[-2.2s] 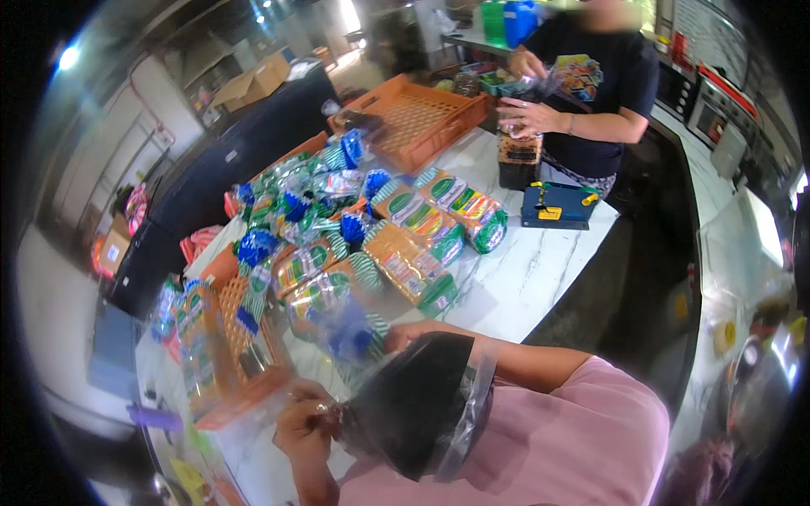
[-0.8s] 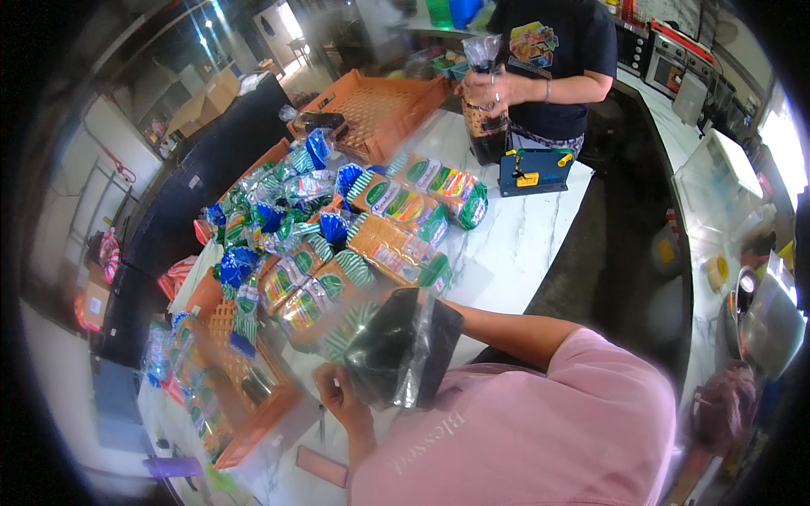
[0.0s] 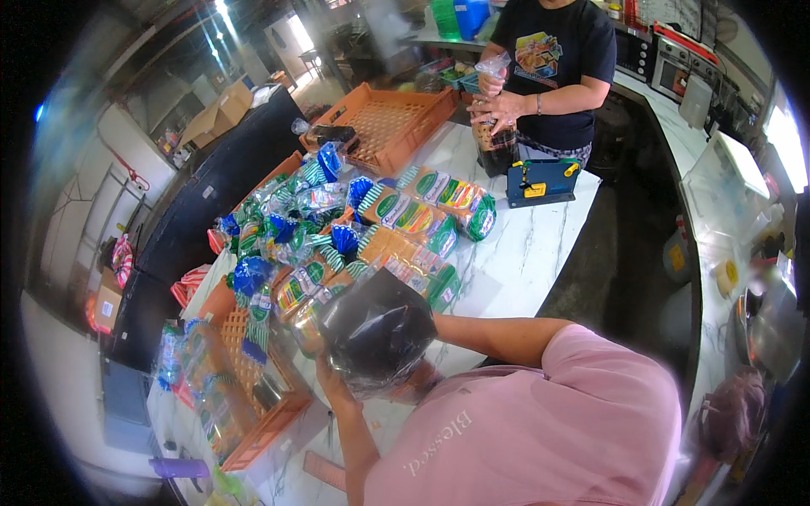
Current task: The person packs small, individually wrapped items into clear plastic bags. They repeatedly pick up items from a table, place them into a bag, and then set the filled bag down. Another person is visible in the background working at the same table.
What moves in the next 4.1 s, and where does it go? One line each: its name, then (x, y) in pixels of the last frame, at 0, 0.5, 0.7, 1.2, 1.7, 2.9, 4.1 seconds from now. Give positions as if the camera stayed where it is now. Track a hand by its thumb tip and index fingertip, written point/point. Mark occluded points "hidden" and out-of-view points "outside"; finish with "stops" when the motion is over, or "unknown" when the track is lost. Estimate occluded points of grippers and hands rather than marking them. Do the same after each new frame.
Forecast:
black printed plastic bread bag: (376, 331) (360, 334) (364, 340) (388, 337) (403, 354) (381, 343) (422, 324)
left hand: (337, 355)/(333, 340) (338, 363)/(341, 350) (344, 368)/(344, 356) (377, 398)/(371, 383) (392, 414)/(392, 401) (355, 389)/(359, 375) (391, 397)/(404, 403)
right hand: (378, 324)/(367, 322) (398, 334)/(393, 328) (409, 333)/(402, 335) (430, 333)/(417, 343) (432, 340)/(420, 352) (408, 323)/(392, 329) (441, 347)/(432, 348)

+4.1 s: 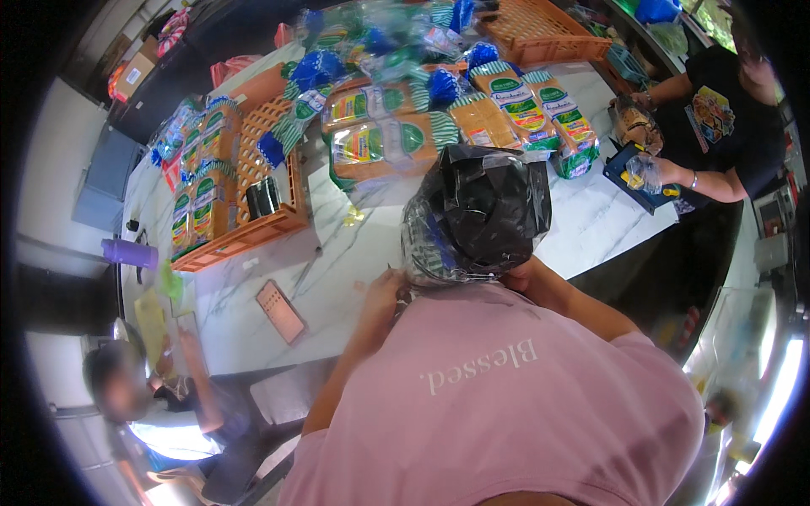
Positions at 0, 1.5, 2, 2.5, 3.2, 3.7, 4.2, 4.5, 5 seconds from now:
black printed plastic bread bag: (477, 215) (468, 225) (427, 237) (390, 232) (371, 225) (419, 203) (412, 215) (430, 226) (425, 207)
left hand: (402, 269)/(409, 283) (401, 295)/(416, 291) (400, 280)/(406, 270) (387, 264)/(394, 257) (390, 236)/(379, 219) (431, 282)/(404, 235) (415, 283)/(388, 244) (440, 290)/(429, 250) (438, 259)/(429, 226)
right hand: (479, 248)/(467, 244) (479, 274)/(466, 264) (449, 283)/(440, 274) (444, 279)/(438, 274) (433, 247)/(433, 239) (441, 281)/(429, 233) (445, 277)/(448, 208) (431, 258)/(414, 234) (435, 245)/(424, 222)

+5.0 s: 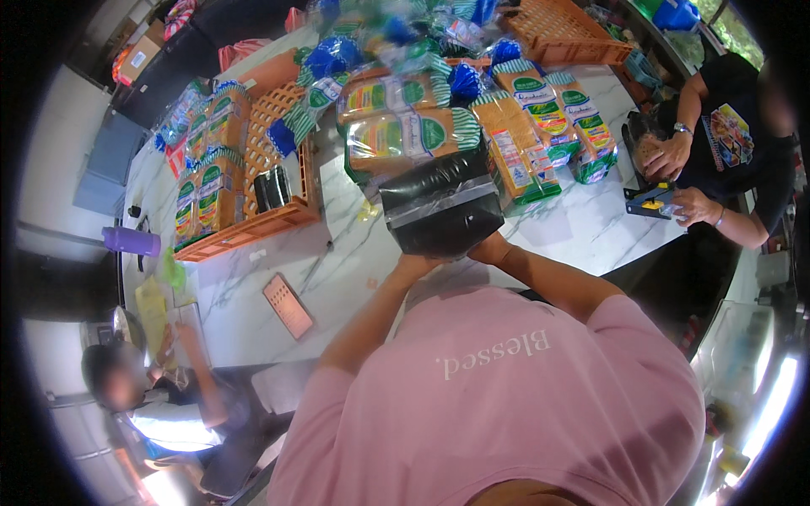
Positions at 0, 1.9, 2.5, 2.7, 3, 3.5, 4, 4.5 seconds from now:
black printed plastic bread bag: (442, 206) (478, 260) (481, 223) (500, 242) (502, 265) (513, 288) (558, 304) (567, 310)
green and blue bread wrapper: hidden (468, 196) (475, 209) (478, 214) (481, 221) (497, 227) (472, 247) (505, 269)
left hand: (452, 259)/(445, 225) (431, 219)/(428, 189) (412, 151)/(423, 128) (425, 153)/(443, 131) (460, 239)/(459, 219) (470, 214)/(488, 197) (430, 226)/(462, 199) (456, 213)/(512, 190)
right hand: (450, 245)/(441, 221) (477, 265)/(451, 229) (482, 262)/(477, 234) (488, 240)/(480, 206) (522, 263)/(512, 247) (540, 245)/(536, 236) (529, 255)/(522, 243) (529, 263)/(514, 247)

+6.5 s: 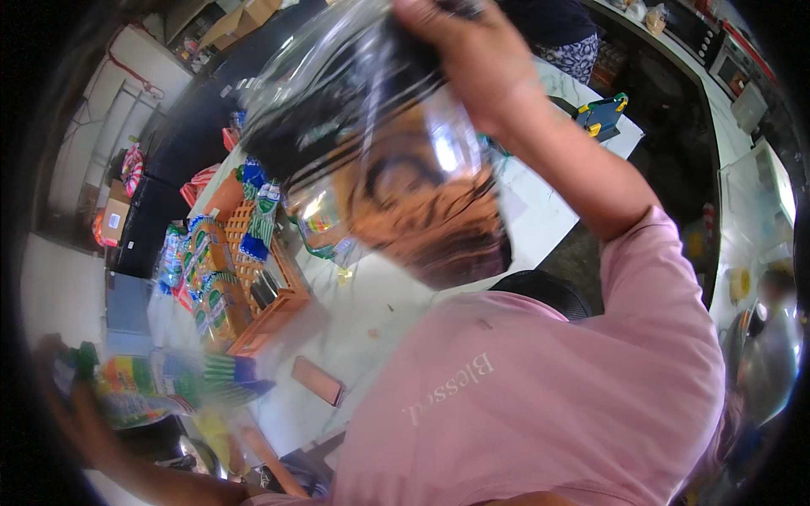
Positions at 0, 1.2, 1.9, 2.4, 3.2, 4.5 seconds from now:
black printed plastic bread bag: (399, 164) (546, 128) (556, 47) stops
green and blue bread wrapper: (158, 383) (278, 267) (416, 216) (394, 245) (461, 193) (451, 244)
empty green and blue bread wrapper: (262, 221) (262, 221) (262, 221) (262, 221) (266, 213) (356, 222)
left hand: (73, 375)/(50, 331) (192, 260)/(178, 224) (409, 256)/(392, 227) (398, 260)/(365, 223) (276, 232)/(265, 228) (402, 247)/(398, 247)
right hand: outside/(387, 15) (565, 139)/(575, 125) (445, 279)/(419, 232) (415, 261)/(399, 223) (469, 186)/(468, 181) (440, 256)/(431, 235)

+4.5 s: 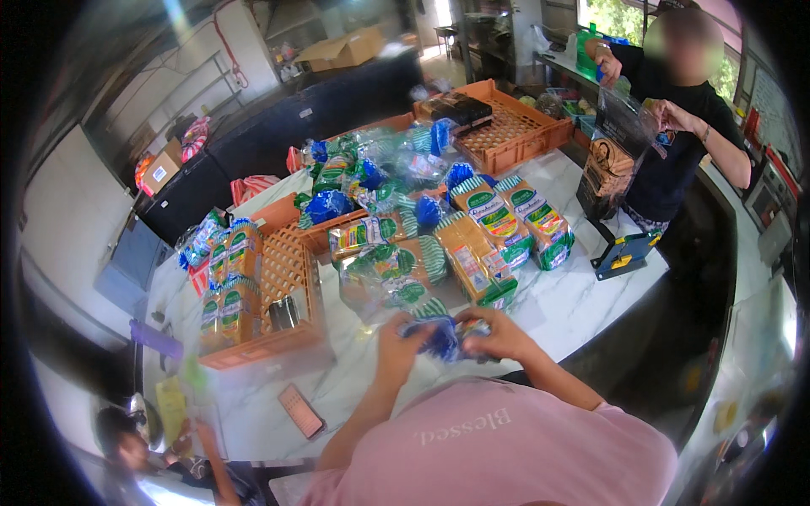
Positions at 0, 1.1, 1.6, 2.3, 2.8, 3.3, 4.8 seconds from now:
green and blue bread wrapper: (473, 336) (456, 376) hidden hidden hidden hidden hidden
empty green and blue bread wrapper: (402, 293) (412, 300) (459, 301) (307, 146) (392, 144) (369, 192) hidden
left hand: (431, 327)/(427, 326) (454, 338)/(462, 333) (489, 377)/(494, 364) (328, 173)/(245, 157) (385, 159)/(381, 133) (368, 221)/(362, 224) (237, 328)/(237, 332)
right hand: (461, 344)/(458, 324) (444, 350)/(436, 345) (466, 307)/(444, 306) (475, 341)/(452, 317) (475, 328)/(468, 313) (471, 354)/(470, 335) (476, 347)/(473, 328)

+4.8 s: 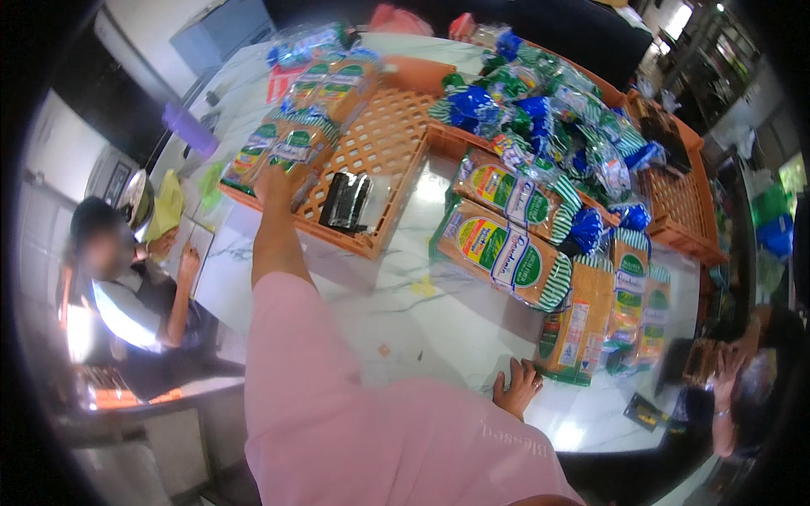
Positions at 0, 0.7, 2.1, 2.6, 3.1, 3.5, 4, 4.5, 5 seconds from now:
bread loaf in green and blue wrapper: (296, 154) (371, 186) (529, 411) (522, 426) (497, 429) (491, 447) (525, 386) (528, 373) (534, 365)
left hand: (280, 174)/(279, 177) (288, 172)/(274, 173) (534, 387)/(541, 382) (534, 393)/(533, 399) (525, 365)/(522, 361) (434, 287)/(425, 282) (389, 221)/(390, 220) (367, 199)/(363, 194) (351, 200)/(343, 194)
right hand: (502, 377)/(515, 361) (506, 361)/(512, 333) (567, 371)/(578, 347) (578, 390)/(588, 359) (515, 442)/(521, 440) (510, 451)/(526, 445) (531, 426)/(598, 369) (550, 416)/(601, 371) (559, 409)/(603, 377)

